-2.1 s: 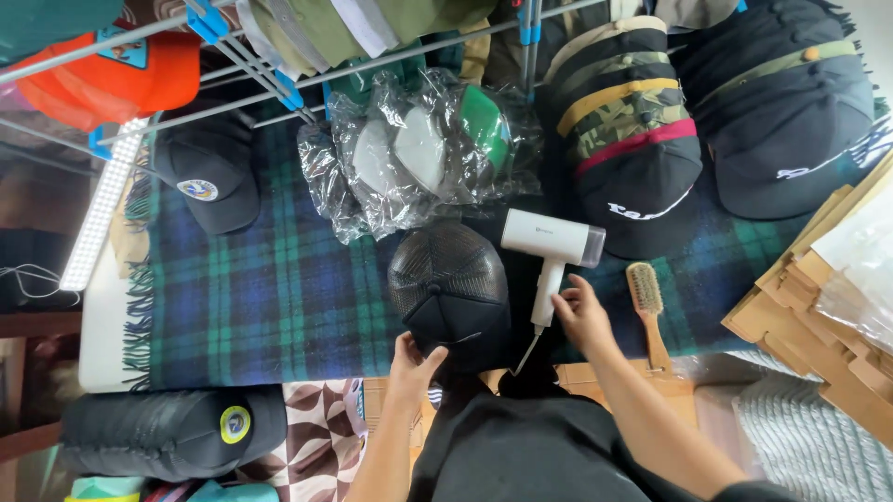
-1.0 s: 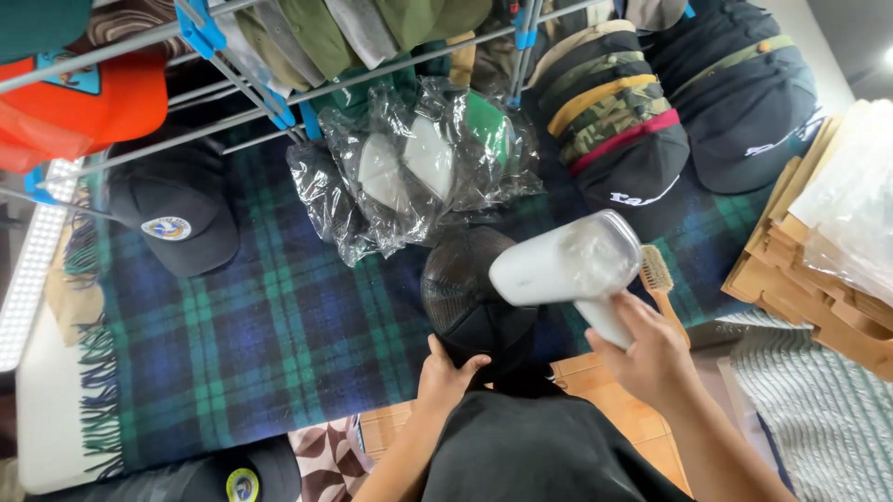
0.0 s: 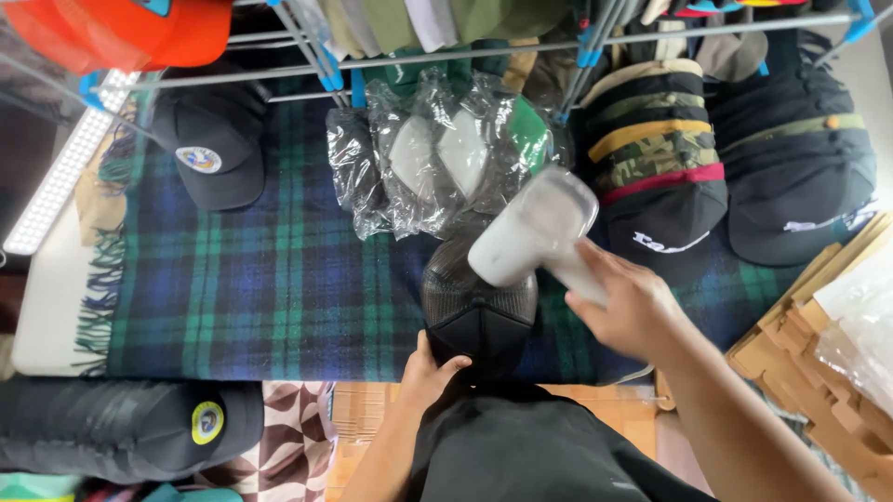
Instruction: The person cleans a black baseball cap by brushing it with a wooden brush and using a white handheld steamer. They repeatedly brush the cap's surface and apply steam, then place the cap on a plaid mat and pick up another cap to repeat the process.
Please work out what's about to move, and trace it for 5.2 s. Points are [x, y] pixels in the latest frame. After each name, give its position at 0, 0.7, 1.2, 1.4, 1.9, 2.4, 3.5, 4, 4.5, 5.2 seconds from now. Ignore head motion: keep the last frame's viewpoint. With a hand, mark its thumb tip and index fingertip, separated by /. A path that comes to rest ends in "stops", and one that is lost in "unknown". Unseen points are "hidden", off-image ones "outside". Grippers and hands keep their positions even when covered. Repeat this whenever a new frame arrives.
white handheld steamer: [540, 233] [604, 267] [488, 219] [441, 233] [349, 287] [417, 192] [600, 302] [553, 340] [481, 387] [554, 393]
left hand: [473, 356]/[439, 342] [466, 357]/[443, 349] [451, 362]/[435, 339] [438, 372]/[433, 339] [409, 384]/[413, 343] [400, 366]/[409, 340] [410, 365]/[421, 343] [419, 372]/[427, 352] [404, 350]/[422, 343] [405, 322]/[424, 332]
right hand: [571, 302]/[577, 246] [613, 320]/[610, 298] [522, 284]/[520, 228] [485, 275]/[470, 224] [360, 284]/[355, 262] [423, 226]/[423, 186] [600, 373]/[631, 334] [560, 420]/[573, 382] [520, 442]/[519, 408] [506, 447]/[555, 438]

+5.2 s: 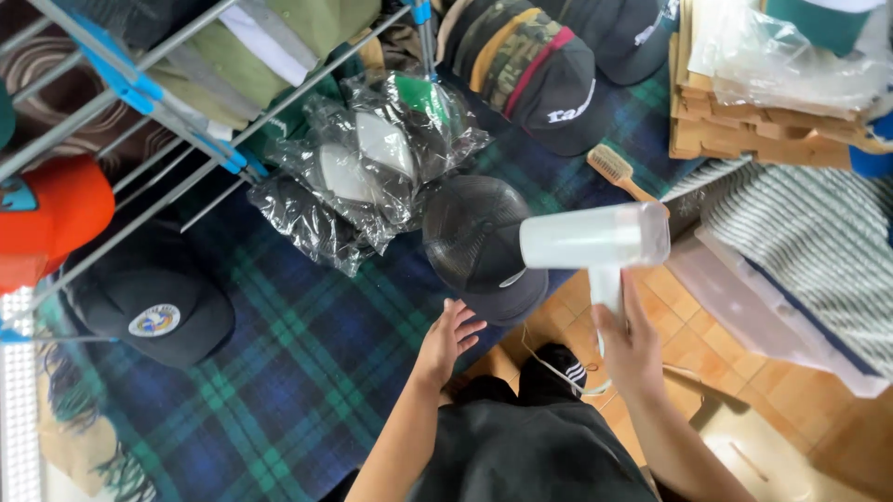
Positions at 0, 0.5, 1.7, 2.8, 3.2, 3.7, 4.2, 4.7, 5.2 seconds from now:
white handheld steamer: [597, 244] [586, 264] [523, 340] [478, 361] [536, 335] [575, 296] [573, 239] [552, 198] [551, 199]
left hand: [445, 300]/[463, 303] [470, 299]/[471, 306] [473, 305]/[472, 323] [452, 295]/[485, 299] [453, 296]/[484, 299] [462, 299]/[483, 299] [462, 300]/[473, 295] stops
right hand: [598, 312]/[623, 279] [588, 308]/[602, 291] [477, 370]/[485, 368] [501, 381]/[506, 378] [526, 365]/[540, 365] [558, 340]/[566, 329] [599, 281]/[596, 266] [585, 232]/[580, 218] [572, 221]/[581, 227]

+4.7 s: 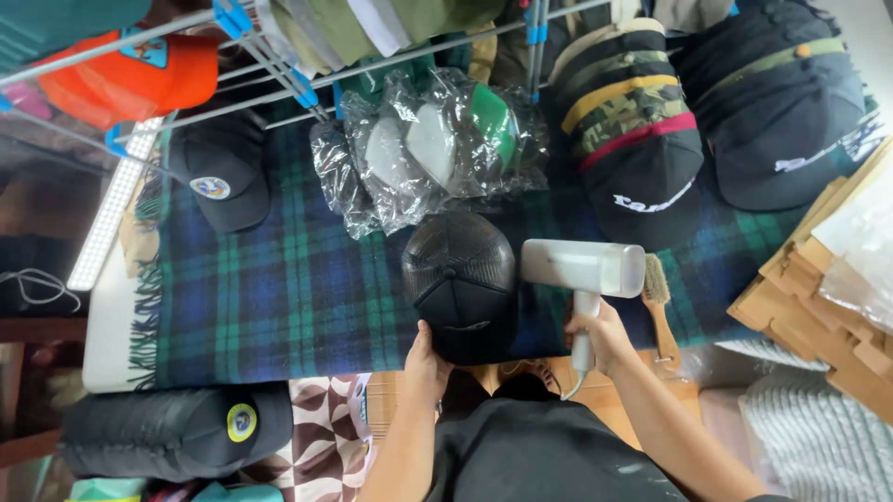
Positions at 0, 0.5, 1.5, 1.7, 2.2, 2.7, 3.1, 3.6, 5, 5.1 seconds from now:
black mesh-back baseball cap: [460, 284] [463, 289] [476, 285] [482, 288] [464, 274] [478, 273] [471, 301] [498, 328] [492, 333] [501, 331]
left hand: [423, 320]/[432, 316] [422, 317]/[435, 317] [421, 298]/[441, 302] [430, 312]/[445, 316] [387, 289]/[413, 288] [397, 289]/[434, 290] [398, 300]/[426, 299] [421, 333]/[416, 291] [412, 316]/[451, 310] [418, 306]/[458, 296]
right hand: [565, 328]/[572, 312] [565, 310]/[578, 320] [528, 303]/[524, 291] [536, 304]/[531, 295] [552, 290]/[540, 281] [552, 294]/[544, 276] [584, 301]/[593, 256] [595, 301]/[586, 290] [559, 274]/[542, 280] [568, 274]/[555, 288]

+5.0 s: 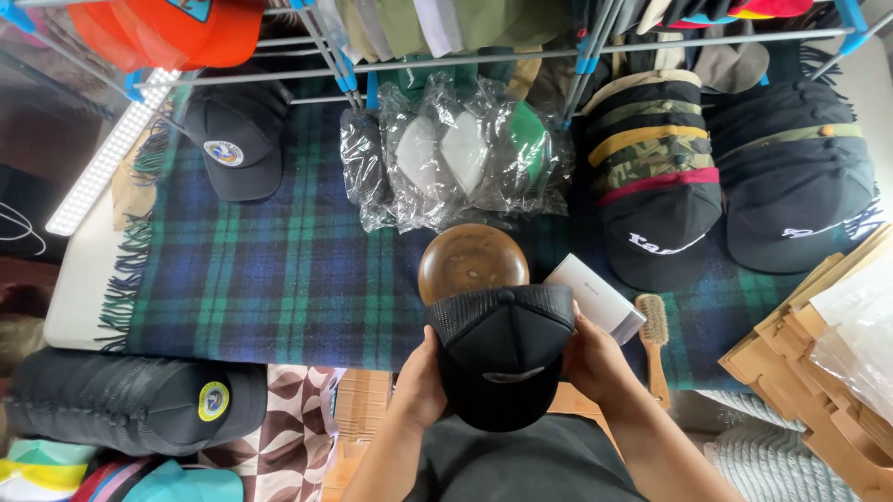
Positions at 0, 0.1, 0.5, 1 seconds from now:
black mesh-back baseball cap: [501, 353] [511, 352] [513, 335] [348, 275]
left hand: [425, 323]/[461, 323] [436, 314]/[474, 310] [439, 297]/[479, 291] [269, 260]/[309, 248]
right hand: [573, 304]/[554, 307] [582, 305]/[567, 317] [580, 298]/[564, 304] [407, 281]/[393, 248]

